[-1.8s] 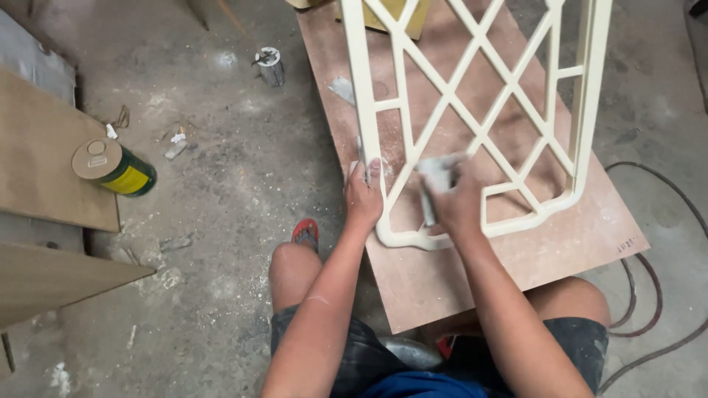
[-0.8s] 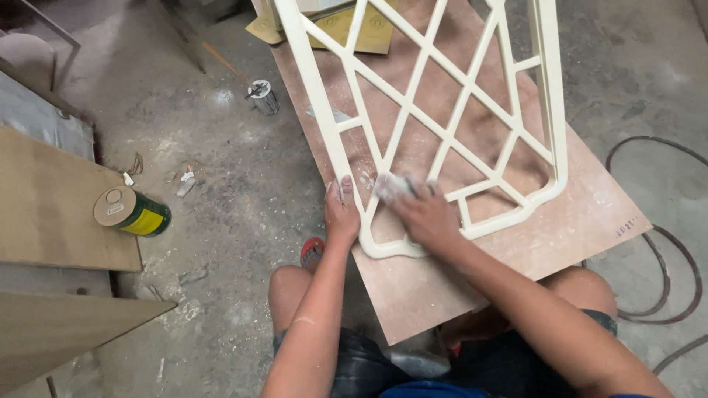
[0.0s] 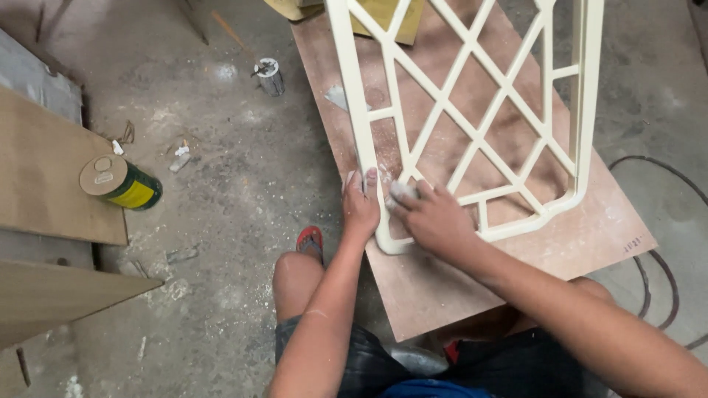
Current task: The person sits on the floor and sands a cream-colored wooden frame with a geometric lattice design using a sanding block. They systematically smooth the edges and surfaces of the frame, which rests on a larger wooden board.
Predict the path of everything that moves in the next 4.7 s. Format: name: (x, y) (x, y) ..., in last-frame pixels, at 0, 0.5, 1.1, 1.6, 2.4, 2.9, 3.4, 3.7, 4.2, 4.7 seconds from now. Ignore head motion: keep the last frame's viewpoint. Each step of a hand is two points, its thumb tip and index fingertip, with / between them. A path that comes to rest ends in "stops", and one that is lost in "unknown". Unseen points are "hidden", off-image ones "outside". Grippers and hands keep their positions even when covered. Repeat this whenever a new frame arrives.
cream wooden lattice frame: (473, 99) (473, 100) (475, 100) (484, 102) (492, 90) stops
folded gray sandpaper: (402, 193) (405, 194) (417, 185) (428, 253) (404, 182) (416, 177) stops
left hand: (371, 166)/(372, 179) (370, 167)/(374, 180) (372, 168)/(372, 182) (436, 264)/(425, 244) (401, 204)/(396, 203) (414, 200)/(408, 201) (413, 201)/(396, 206) (408, 194)/(395, 196) stops
right hand: (400, 217)/(393, 212) (414, 215)/(404, 207) (420, 215)/(415, 210) (437, 265)/(435, 251) (472, 207)/(482, 183) (470, 206)/(484, 187) stops

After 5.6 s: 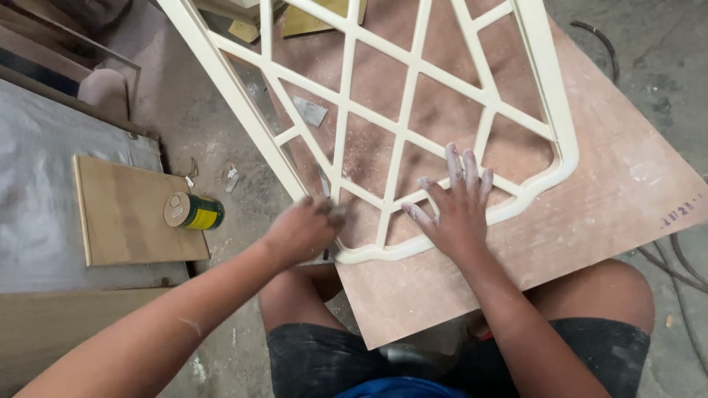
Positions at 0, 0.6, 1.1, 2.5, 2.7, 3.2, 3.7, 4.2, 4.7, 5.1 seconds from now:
cream wooden lattice frame: (378, 86) (379, 61) (376, 75) (291, 101) (281, 105) (271, 110) (272, 113) (277, 112) (283, 107) (285, 110)
folded gray sandpaper: (335, 211) (330, 197) (329, 214) (367, 201) (370, 198) (383, 209) (362, 200) (362, 190) (384, 203) (375, 224)
left hand: (325, 231)/(330, 229) (322, 223)/(331, 218) (314, 235)/(315, 236) (310, 213)/(310, 197) (305, 215)/(307, 198) (299, 217)/(301, 200) (298, 217)/(302, 199) (301, 217)/(304, 198) (307, 218)/(309, 200) (307, 216)/(309, 197)
right hand: (402, 207)/(421, 185) (400, 208)/(418, 185) (399, 206)/(416, 183) (351, 198)/(365, 196) (354, 191)/(371, 191) (371, 202)/(383, 204) (365, 211)/(373, 214) (360, 195)/(369, 197) (374, 206)/(389, 198) (363, 224)/(380, 222)

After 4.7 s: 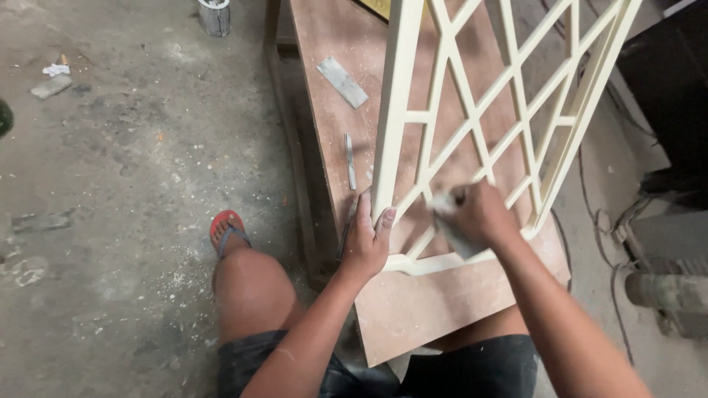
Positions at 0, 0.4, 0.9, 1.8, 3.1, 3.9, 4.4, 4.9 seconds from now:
cream wooden lattice frame: (498, 97) (497, 101) (497, 107) (498, 109) stops
folded gray sandpaper: (450, 218) (441, 236) (423, 251) (454, 243) (428, 241) (426, 253) stops
right hand: (440, 218)/(453, 214) (428, 232)/(443, 235) (416, 254)/(431, 253) (443, 244)/(460, 221) (433, 264)/(424, 251) (431, 283)/(424, 272) (433, 278)/(423, 269) (434, 273)/(422, 266)

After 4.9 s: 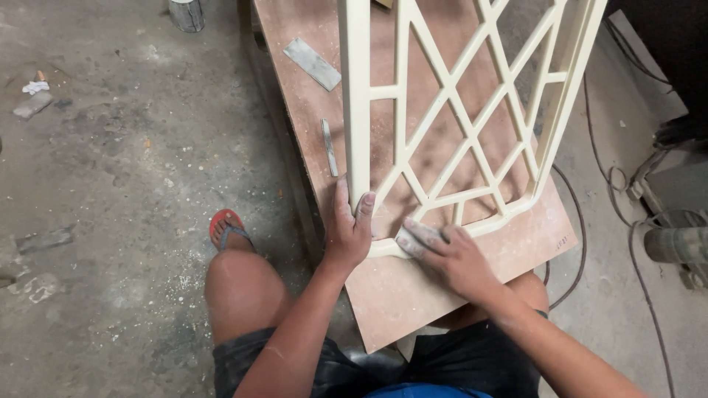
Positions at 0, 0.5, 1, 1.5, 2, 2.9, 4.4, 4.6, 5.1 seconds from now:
folded gray sandpaper: (413, 237) (408, 228) (404, 231) (412, 235) (415, 238) (417, 232) (432, 193) (422, 167) (430, 189)
right hand: (422, 256)/(409, 249) (398, 235)/(416, 221) (392, 235)/(410, 221) (400, 241)/(417, 222) (401, 243)/(419, 226) (408, 237)/(420, 237) (426, 203)/(444, 204) (413, 174)/(435, 177) (421, 202)/(441, 198)

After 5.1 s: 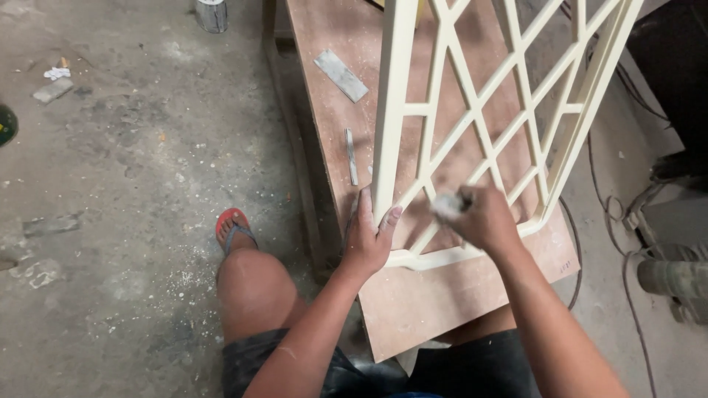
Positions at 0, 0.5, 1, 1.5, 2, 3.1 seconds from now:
folded gray sandpaper: (447, 206) (460, 157) (448, 163) (455, 157) (470, 160) (468, 134)
left hand: (403, 207)/(375, 183) (397, 208)/(391, 203) (381, 193)/(401, 218) (384, 196)/(398, 218) (382, 196)/(399, 217) (384, 200)/(398, 204)
right hand: (438, 217)/(457, 215) (449, 148)/(466, 158) (430, 159)/(447, 157) (438, 149)/(456, 159) (459, 151)/(491, 137) (473, 150)/(458, 112)

